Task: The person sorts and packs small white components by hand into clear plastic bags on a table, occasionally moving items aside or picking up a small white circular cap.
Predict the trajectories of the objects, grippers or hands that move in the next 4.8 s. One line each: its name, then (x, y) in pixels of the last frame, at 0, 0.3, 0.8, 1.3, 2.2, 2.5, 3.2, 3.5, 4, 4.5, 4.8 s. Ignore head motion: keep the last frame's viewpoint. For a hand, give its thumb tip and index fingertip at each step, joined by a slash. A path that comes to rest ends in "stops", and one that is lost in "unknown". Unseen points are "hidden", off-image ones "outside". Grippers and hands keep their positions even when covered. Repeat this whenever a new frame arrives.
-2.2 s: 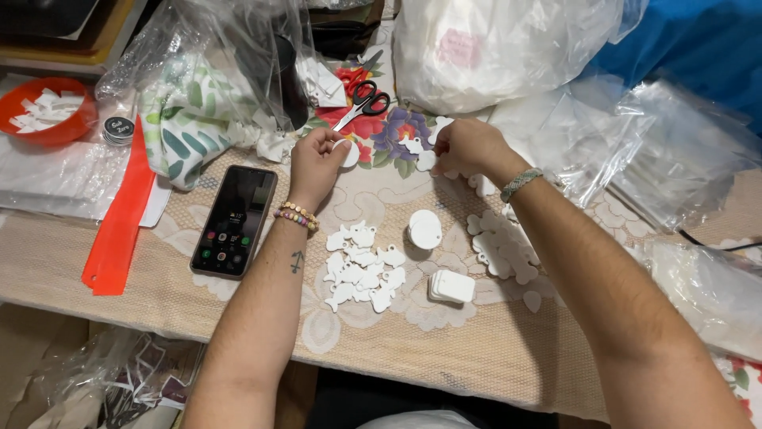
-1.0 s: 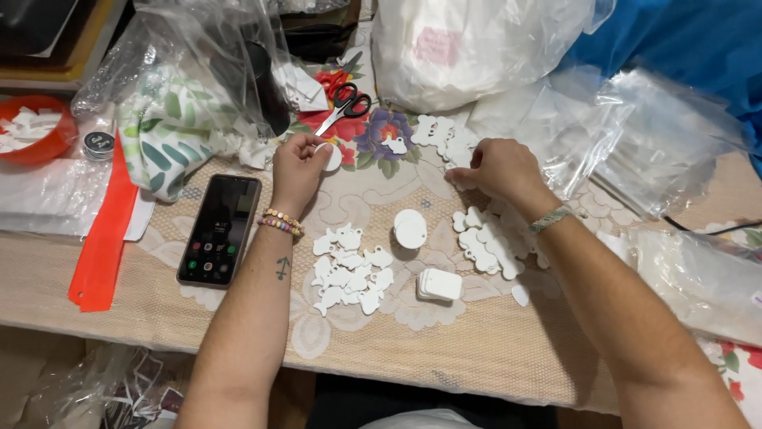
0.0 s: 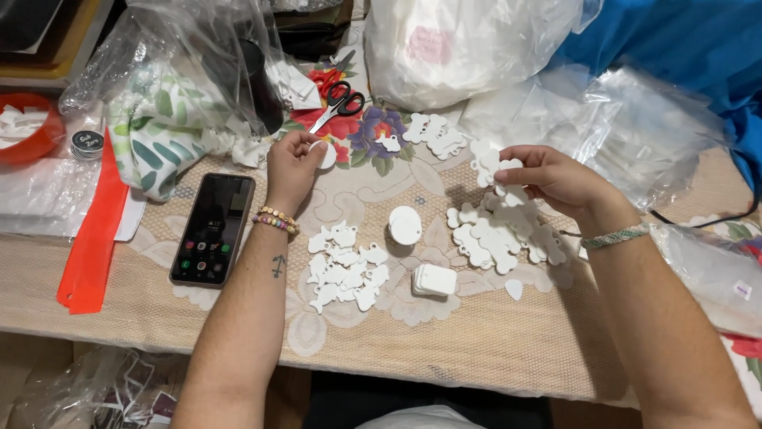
white round disc: (324, 155) (323, 154) (320, 154) (319, 153) (320, 154) (321, 155) (338, 156) (344, 156) (341, 156) (370, 168) (376, 176)
small white teardrop-shaped piece: (514, 288) (514, 288) (514, 288) (514, 288) (514, 288) (514, 288) (514, 288) (514, 288) (522, 293) (431, 190) (376, 168)
small white animal-shaped tag: (388, 143) (388, 143) (388, 143) (388, 143) (331, 244) (336, 234) hidden hidden hidden hidden hidden
white bone-shaped tag: (488, 164) (471, 183) hidden hidden hidden hidden hidden hidden hidden hidden hidden
left hand: (323, 146)/(322, 143) (322, 146)/(321, 144) (321, 145)/(319, 143) (321, 145)/(319, 143) (322, 144)/(321, 143) (318, 140)/(322, 143) (331, 154)/(328, 142) (332, 152)/(329, 138) (337, 158)/(336, 139) (362, 167)/(359, 160) (374, 180)/(372, 170)
right hand: (499, 178)/(493, 168) (479, 188)/(474, 180) (447, 157)/(409, 130) (417, 162)/(409, 142) (335, 258)/(332, 245) (426, 184)/(426, 168) (564, 222)/(559, 225) (510, 296)/(522, 280) (523, 304)/(526, 283) (426, 202)/(427, 180) (381, 171)/(384, 162)

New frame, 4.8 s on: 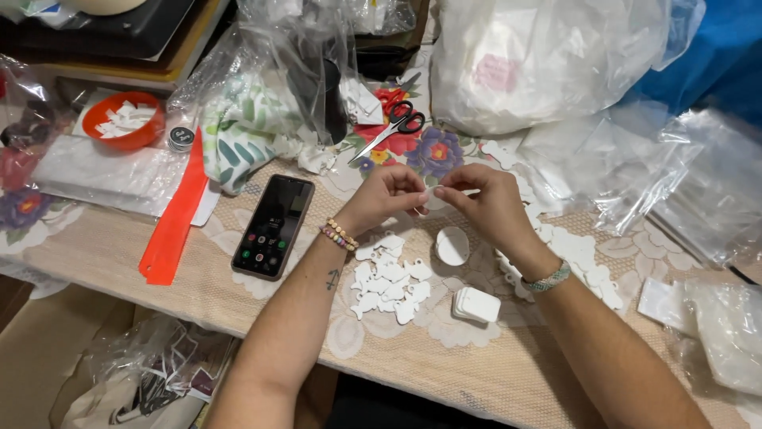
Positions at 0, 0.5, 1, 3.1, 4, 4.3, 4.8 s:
white round disc: (433, 198) (444, 184) (440, 172) (454, 182) stops
small white teardrop-shaped piece: (431, 189) (393, 158) (391, 156) (443, 166) stops
left hand: (428, 200)/(428, 190) (395, 163)/(395, 162) (393, 161)/(393, 160) (464, 288)/(493, 242) (455, 270)/(480, 240) (466, 278)/(482, 236) (468, 273)/(483, 239)
right hand: (437, 193)/(441, 185) (448, 170)/(452, 160) (439, 166)/(441, 158) outside outside outside outside

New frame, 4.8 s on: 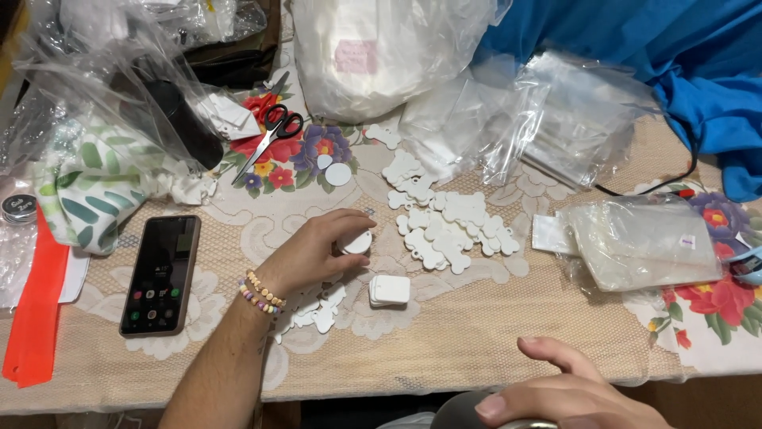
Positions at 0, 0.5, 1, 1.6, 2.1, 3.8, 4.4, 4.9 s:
metal mate cup: (488, 415) (547, 398) (514, 413) outside outside hidden hidden hidden
left hand: (367, 262)/(375, 224) (366, 266)/(380, 230) (362, 267)/(377, 224) (369, 272)/(376, 220) (366, 266)/(373, 223) (359, 260)/(372, 219) (357, 269)/(363, 210) (295, 235)/(312, 195)
right hand: outside/(507, 411) (609, 425)/(587, 353) outside/(592, 390) outside outside unknown

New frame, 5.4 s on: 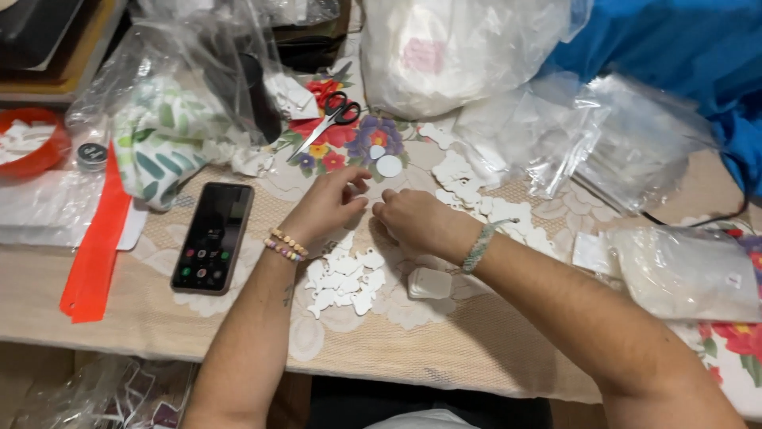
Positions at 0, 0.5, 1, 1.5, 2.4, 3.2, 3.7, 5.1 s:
bunch of small clear plastic bags: hidden hidden hidden hidden hidden hidden (549, 136) (450, 196)
large clear plastic bag: (554, 133) (554, 133) (575, 136) (595, 133) (623, 134) (628, 140) stops
left hand: (364, 204)/(373, 177) (367, 202)/(372, 178) (366, 203)/(372, 181) (368, 202)/(372, 186) (368, 204)/(373, 188) (367, 204)/(372, 182) (367, 204)/(372, 183) (464, 197)/(443, 188)
right hand: (408, 233)/(388, 217) (514, 153)/(540, 128) (571, 134)/(589, 125) (638, 106)/(633, 128) (660, 115)/(654, 127) (494, 111)/(531, 97) (540, 102)/(543, 100) (479, 202)/(484, 171)

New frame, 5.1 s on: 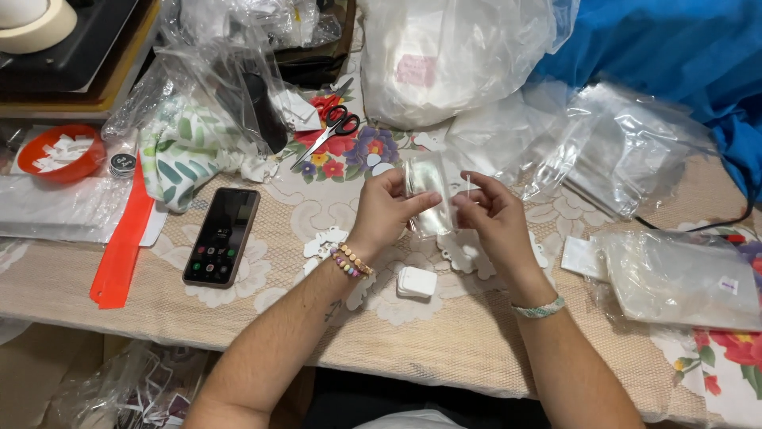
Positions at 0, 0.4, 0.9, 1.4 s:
bunch of small clear plastic bags: (430, 197) (426, 197) (387, 167) (333, 168)
left hand: (442, 197)/(424, 190) (430, 198)/(420, 191) (368, 155)/(391, 163) (351, 165)/(361, 157)
right hand: (455, 202)/(463, 173) (452, 196)/(466, 171) (406, 153)/(413, 154) (358, 145)/(365, 154)

